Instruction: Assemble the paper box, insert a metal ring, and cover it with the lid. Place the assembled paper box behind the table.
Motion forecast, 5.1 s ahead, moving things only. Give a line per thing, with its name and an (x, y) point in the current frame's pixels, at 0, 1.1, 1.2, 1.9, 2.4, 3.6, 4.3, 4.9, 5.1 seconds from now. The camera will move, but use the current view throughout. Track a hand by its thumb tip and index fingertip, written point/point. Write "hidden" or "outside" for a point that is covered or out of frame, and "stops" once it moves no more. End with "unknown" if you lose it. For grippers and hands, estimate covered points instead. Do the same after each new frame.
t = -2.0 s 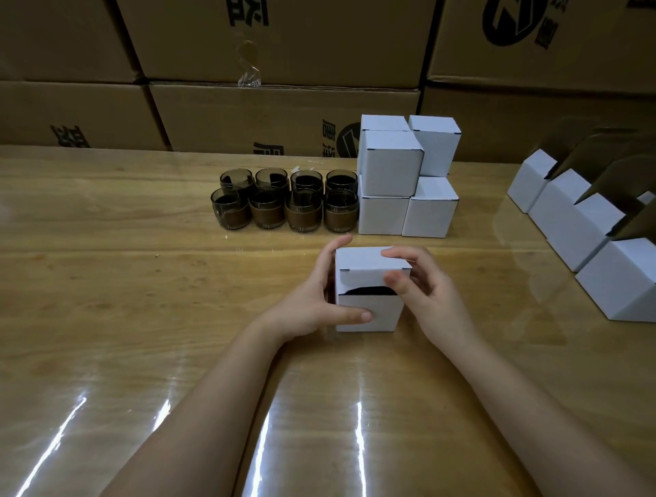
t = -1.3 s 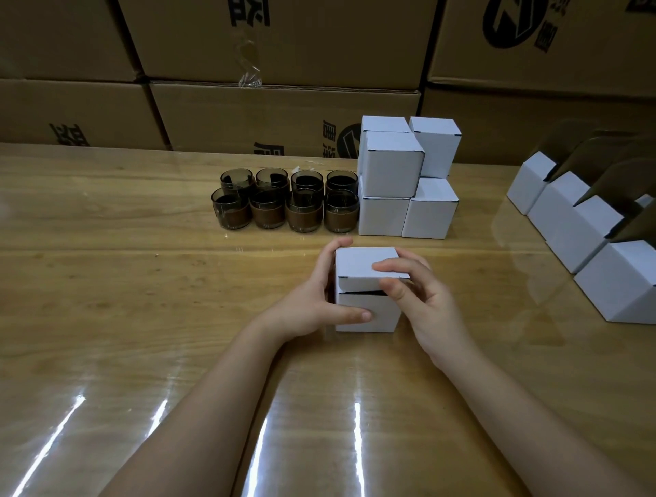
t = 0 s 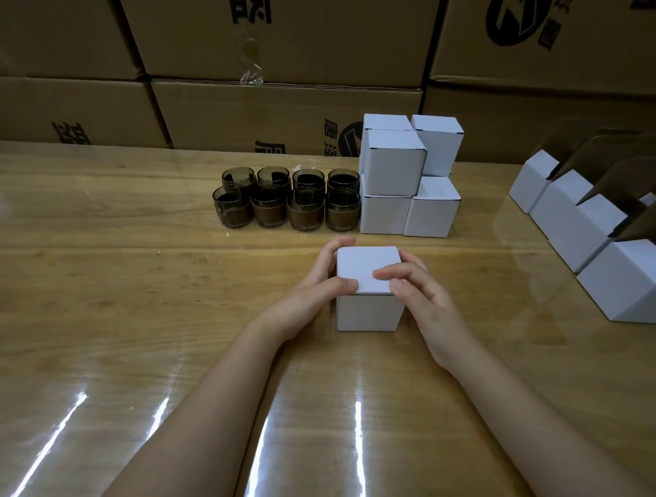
small white paper box: (369, 289) (370, 289) (369, 290) (374, 283) (401, 255) (452, 167) stops
left hand: (358, 286)/(360, 242) (353, 277)/(359, 235) (352, 273)/(371, 249) (388, 322)/(352, 225) (354, 291)/(364, 249) (358, 292)/(366, 268) (358, 291)/(366, 270) (356, 296)/(365, 275) (358, 301)/(367, 290)
right hand: (387, 283)/(372, 278) (383, 282)/(379, 265) (385, 285)/(376, 273) (379, 317)/(383, 257) (410, 281)/(433, 230) (452, 187)/(467, 163) (445, 177)/(458, 165) (424, 270)/(423, 248) (425, 289)/(417, 275)

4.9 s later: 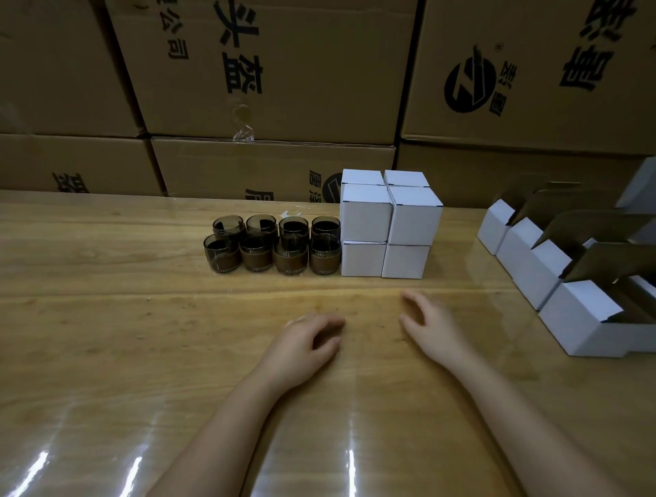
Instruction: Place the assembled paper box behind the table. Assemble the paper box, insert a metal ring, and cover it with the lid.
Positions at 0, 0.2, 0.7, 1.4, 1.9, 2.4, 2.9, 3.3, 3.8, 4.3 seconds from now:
small white paper box: (592, 318) (592, 318) (588, 304) (533, 304) (366, 328) (367, 336) stops
left hand: (337, 338)/(346, 316) (339, 342)/(347, 331) (338, 343)/(347, 331) (339, 341)/(348, 331) (351, 295)/(350, 293) (358, 303)/(336, 316) (324, 303)/(324, 293) (347, 307)/(318, 310) (338, 307)/(331, 301) (342, 308)/(336, 306)
right hand: (401, 311)/(399, 289) (401, 329)/(394, 316) (545, 315)/(566, 292) (522, 301)/(525, 296) (351, 322)/(345, 302) (383, 295)/(409, 309) (384, 300)/(401, 318) (387, 302)/(402, 319) (394, 303)/(399, 317) (400, 322)/(423, 311)

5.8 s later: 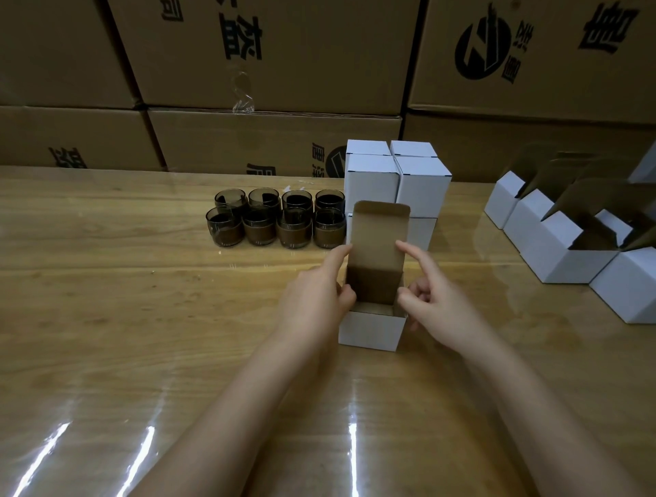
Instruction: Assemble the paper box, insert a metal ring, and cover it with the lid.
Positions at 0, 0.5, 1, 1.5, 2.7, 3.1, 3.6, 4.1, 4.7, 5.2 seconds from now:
dark glass cup with brown band: (329, 230) (329, 230) (329, 230) (329, 230) (329, 230) (329, 230) (329, 230) (329, 230) (335, 231) (319, 201)
left hand: (347, 282)/(349, 235) (344, 282)/(351, 237) (344, 289)/(352, 253) (349, 296)/(350, 252) (385, 335)/(367, 258) (382, 347)/(359, 252) (381, 350)/(336, 259) (313, 310)/(338, 292) (331, 234)/(335, 216) (315, 207)/(316, 190)
right hand: (393, 289)/(393, 237) (393, 291)/(386, 244) (397, 289)/(386, 264) (393, 288)/(386, 267) (388, 278)/(373, 270) (359, 342)/(388, 253) (356, 346)/(388, 256) (358, 345)/(388, 258) stops

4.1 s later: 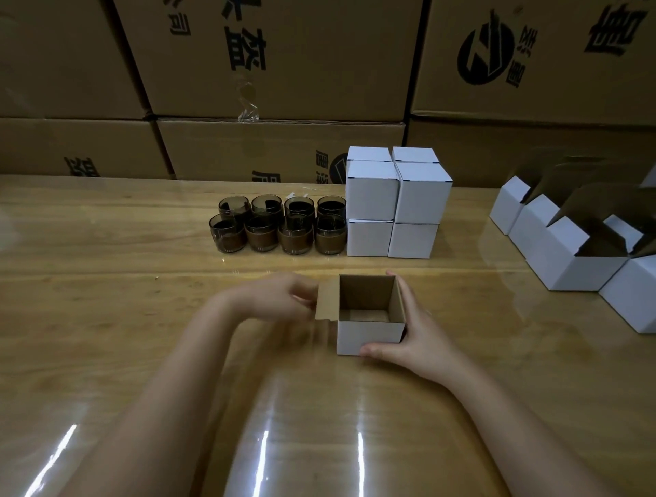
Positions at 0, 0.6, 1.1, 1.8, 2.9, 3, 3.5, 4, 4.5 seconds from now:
dark glass cup with brown band: (330, 236) (336, 238) (316, 208) (374, 273) (373, 301) stops
left hand: (312, 317)/(337, 298) (332, 240)/(337, 223) (313, 214)/(315, 196) (367, 286)/(377, 271) (359, 307)/(370, 306) (344, 280)/(357, 277) (332, 284)/(342, 291) (353, 286)/(339, 295) (353, 287)/(338, 294)
right hand: (355, 352)/(387, 264) (358, 353)/(388, 263) (358, 354)/(389, 264) (355, 349)/(381, 266) (355, 350)/(384, 266) (355, 350)/(385, 266) (354, 351)/(385, 265) (354, 351)/(383, 266) (432, 281)/(422, 266)

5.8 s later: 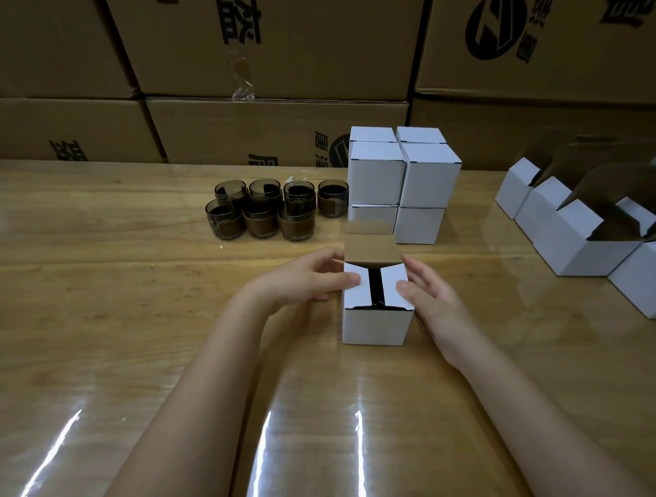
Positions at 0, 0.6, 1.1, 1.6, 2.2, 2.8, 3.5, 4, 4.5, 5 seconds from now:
left hand: (358, 276)/(361, 263) (355, 275)/(377, 266) (354, 280)/(377, 271) (358, 323)/(375, 276) (366, 321)/(373, 272) (359, 337)/(375, 259) (357, 336)/(363, 266) (355, 338)/(363, 266) (356, 292)/(364, 272) (362, 291)/(358, 282)
right hand: (393, 282)/(395, 252) (398, 280)/(388, 269) (405, 276)/(386, 283) (378, 327)/(388, 280) (377, 327)/(389, 281) (378, 318)/(384, 277) (375, 302)/(381, 285) (378, 311)/(385, 300) (390, 298)/(370, 293) (384, 297)/(400, 274)

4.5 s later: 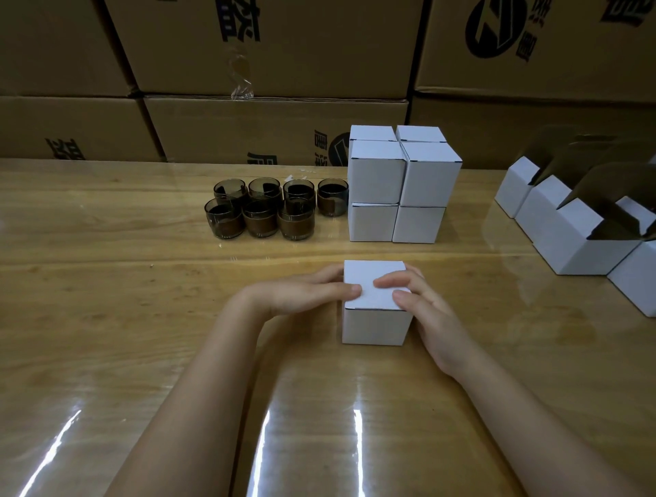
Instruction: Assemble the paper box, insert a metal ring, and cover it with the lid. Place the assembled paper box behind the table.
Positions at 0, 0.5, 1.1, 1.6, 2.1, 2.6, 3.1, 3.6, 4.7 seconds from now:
small white paper box: (376, 303) (376, 302) (435, 286) (483, 235) (462, 198) (457, 191) (453, 190) (453, 190) (460, 188)
left hand: (356, 291)/(365, 272) (363, 291)/(359, 281) (352, 276)/(353, 286) (349, 286)/(352, 290) (354, 282)/(353, 287) (348, 283)/(353, 290) (354, 282)/(353, 293) (352, 279)/(357, 290) (348, 296)/(350, 305)
right hand: (391, 297)/(371, 293) (385, 296)/(401, 273) (447, 310)/(454, 265) (486, 248)/(506, 226) (457, 207)/(472, 191) (468, 201)/(465, 192) (450, 201)/(463, 198) (452, 204)/(461, 198) (580, 270)/(611, 233)

